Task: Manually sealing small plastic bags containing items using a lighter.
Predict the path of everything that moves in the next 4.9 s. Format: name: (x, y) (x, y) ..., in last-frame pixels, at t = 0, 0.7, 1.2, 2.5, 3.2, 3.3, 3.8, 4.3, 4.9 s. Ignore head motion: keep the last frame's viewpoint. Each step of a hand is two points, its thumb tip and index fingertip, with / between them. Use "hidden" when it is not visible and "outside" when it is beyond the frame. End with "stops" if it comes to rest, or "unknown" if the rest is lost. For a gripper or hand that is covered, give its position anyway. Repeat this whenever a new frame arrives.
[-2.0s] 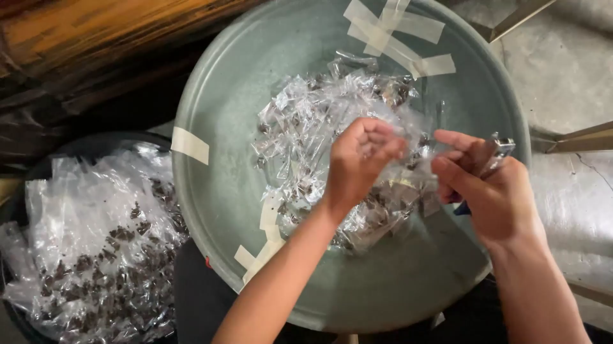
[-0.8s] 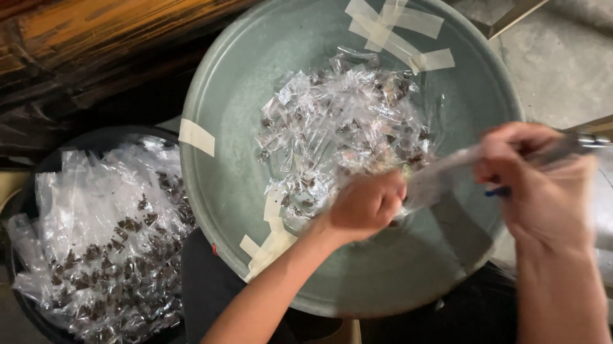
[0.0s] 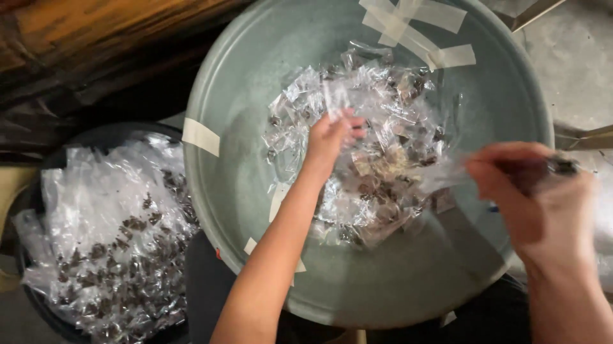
small metal stapler with blue end: (541, 174) (481, 170) (454, 172) (375, 175) (383, 193) (416, 184) (521, 177) (514, 174) (505, 168)
bunch of small clear plastic bags with dark bits: (436, 177) (431, 208) (406, 192) (109, 214) hidden hidden hidden hidden hidden
bunch of small clear plastic bags with dark bits: hidden hidden hidden hidden (320, 186) (324, 183) (413, 170) (412, 185) (408, 181)
left hand: (350, 119)/(354, 111) (428, 205)/(430, 235) (399, 190)/(391, 208) (122, 223)/(90, 211) (276, 174)/(279, 168) (264, 176)/(268, 172) (285, 149)/(314, 121) (319, 158)/(313, 154) (301, 146)/(304, 153)
right hand: (475, 163)/(481, 160) (426, 166)/(434, 172) (448, 141)/(408, 142) (370, 180)/(374, 179) (371, 207)/(383, 224) (385, 192)/(390, 202) (461, 159)/(464, 159) (453, 157)/(458, 161) (439, 164)/(441, 159)

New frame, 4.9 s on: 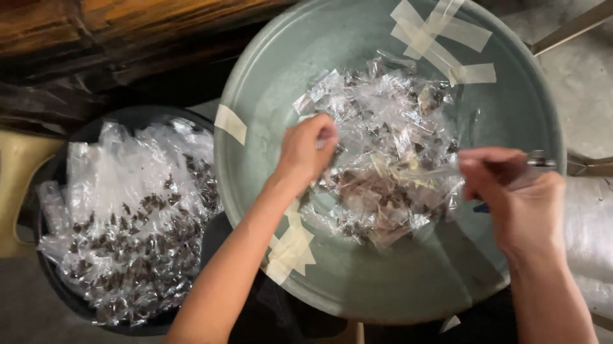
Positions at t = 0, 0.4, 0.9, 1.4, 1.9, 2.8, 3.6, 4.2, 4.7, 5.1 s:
small metal stapler with blue end: (527, 172) (467, 182) (546, 185) (536, 181) (487, 168) (493, 166) (500, 178) outside outside (457, 191)
bunch of small clear plastic bags with dark bits: (431, 179) (408, 188) (434, 198) (437, 184) (424, 185) (422, 186) (425, 202) (489, 201) (504, 148) (424, 212)
left hand: (328, 139)/(331, 146) (392, 193)/(400, 121) (398, 227)/(404, 238) (321, 165)/(323, 163) (420, 168)/(413, 165) (378, 144)/(367, 128) (419, 195)/(426, 134) (418, 228)/(422, 222) (401, 190)/(405, 188) (415, 196)/(421, 203)
right hand: (463, 164)/(465, 160) (419, 187)/(418, 156) (466, 178)/(477, 176) (471, 170)/(477, 172) (439, 174)/(440, 159) (439, 172)/(445, 178) (442, 184)/(435, 162) (557, 170)/(558, 176) (552, 161)/(562, 165) (431, 204)/(429, 203)

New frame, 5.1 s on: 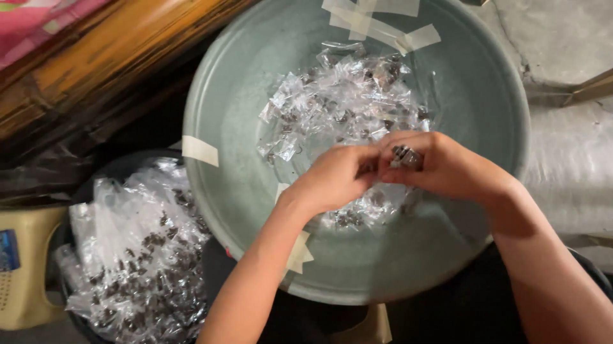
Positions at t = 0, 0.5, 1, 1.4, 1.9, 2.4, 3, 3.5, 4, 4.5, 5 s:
small metal stapler with blue end: (403, 158) (402, 155) (427, 146) (440, 123) (392, 146) (436, 118) (353, 170) (462, 151) (453, 144) (517, 123) (577, 159)
bunch of small clear plastic bags with dark bits: (381, 186) (357, 170) (378, 193) (380, 167) (363, 178) (163, 193) (136, 214) hidden hidden hidden hidden
bunch of small clear plastic bags with dark bits: hidden hidden hidden hidden hidden hidden hidden (378, 159) (381, 156) (433, 164) (533, 125)
left hand: (372, 173)/(379, 178) (335, 133)/(305, 104) (380, 195)/(364, 102) (376, 169)/(386, 192) (367, 179)/(371, 199) (181, 251)/(188, 241) (148, 211)/(122, 195) (308, 157)/(308, 154) (336, 141)/(342, 124) (416, 198)/(425, 210) (405, 198)/(415, 169)
right hand: (383, 177)/(381, 176) (376, 170)/(376, 166) (381, 169)/(381, 166) (390, 134)/(391, 123) (384, 106)/(369, 138) (416, 129)/(415, 138) (346, 177)/(349, 172) (420, 176)/(414, 148) (404, 139)/(407, 138) (460, 126)/(469, 115) (574, 106)/(583, 100)

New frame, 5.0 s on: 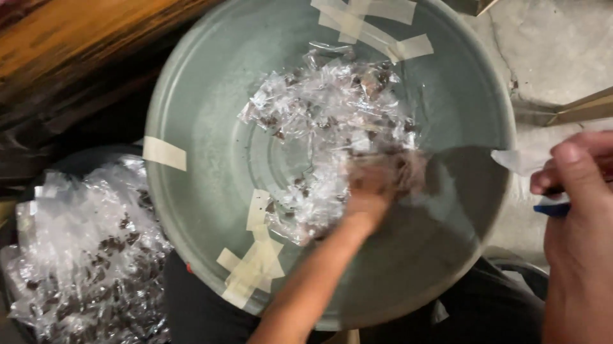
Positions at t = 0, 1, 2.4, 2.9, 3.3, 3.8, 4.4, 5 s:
small metal stapler with blue end: (565, 203) (561, 167) outside (476, 158) (466, 159) (460, 177) (535, 177) (445, 160)
bunch of small clear plastic bags with dark bits: (522, 161) (439, 168) (501, 162) (402, 189) (381, 191) (373, 230) (403, 169) (357, 192)
left hand: (385, 212)/(397, 183) (349, 152)/(353, 153) (360, 157)/(366, 154) (370, 133)/(384, 142) (362, 158)/(387, 145) (384, 219)/(398, 219) (267, 150)/(266, 148) (320, 134)/(318, 127)
right hand: (567, 146)/(576, 140) (489, 147)/(493, 145) (561, 151)/(581, 152) (423, 160)/(424, 165) (413, 155)/(412, 156) (409, 192)/(402, 175) (464, 160)/(475, 161) (396, 165)/(400, 165)

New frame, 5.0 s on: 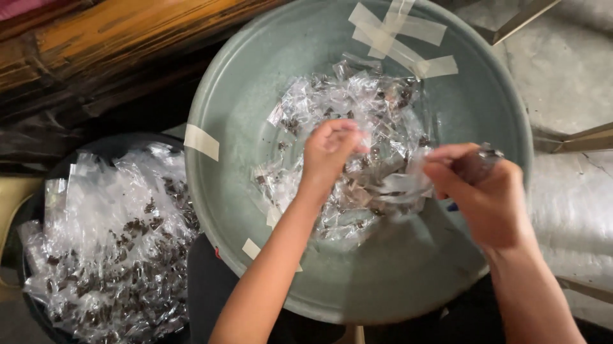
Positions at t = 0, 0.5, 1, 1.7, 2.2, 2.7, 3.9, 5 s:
small metal stapler with blue end: (479, 164) (485, 173) (478, 180) (432, 180) (480, 158) (320, 242) (390, 176) (436, 165)
bunch of small clear plastic bags with dark bits: (404, 182) (406, 182) (404, 204) (391, 184) (402, 227) (89, 221) (84, 216) (84, 216)
bunch of small clear plastic bags with dark bits: hidden hidden hidden hidden hidden hidden (347, 190) (377, 189)
left hand: (358, 135)/(355, 129) (382, 148)/(389, 124) (403, 183)/(394, 180) (392, 182)/(394, 212) (379, 259)/(380, 270) (109, 253)/(87, 252) (331, 167)/(333, 164) (351, 157)/(354, 156)
right hand: (431, 167)/(435, 166) (427, 173)/(433, 179) (418, 185)/(415, 171) (416, 157)/(406, 144) (464, 126)/(449, 170) (321, 248)/(319, 232) (371, 194)/(375, 192) (397, 167)/(393, 172)

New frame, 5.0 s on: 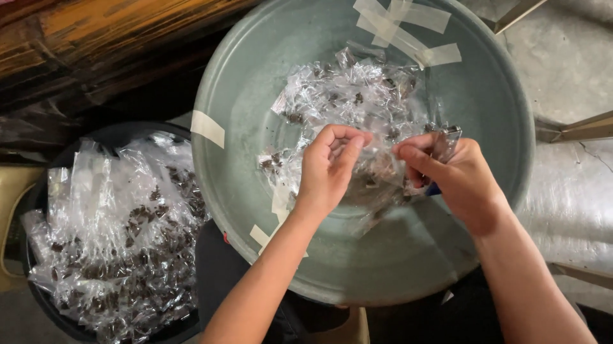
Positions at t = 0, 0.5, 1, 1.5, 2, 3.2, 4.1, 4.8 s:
small metal stapler with blue end: (443, 148) (457, 148) (535, 136) (502, 141) (413, 159) (506, 152) (449, 153) (438, 153)
bunch of small clear plastic bags with dark bits: (385, 172) (397, 173) (443, 157) (426, 160) (362, 179) (409, 180) (389, 182) (391, 170)
left hand: (360, 140)/(363, 140) (385, 152)/(388, 151) (377, 212)/(371, 200) (356, 171)/(357, 171) (372, 141)/(366, 122) (365, 214)/(371, 203) (350, 140)/(352, 143) (352, 119)/(323, 71)
right hand: (405, 150)/(400, 156) (415, 154)/(411, 130) (473, 130)/(479, 134) (454, 142)/(456, 144) (364, 181)/(372, 172) (445, 144)/(454, 159) (407, 163)/(409, 162) (402, 160)/(405, 160)

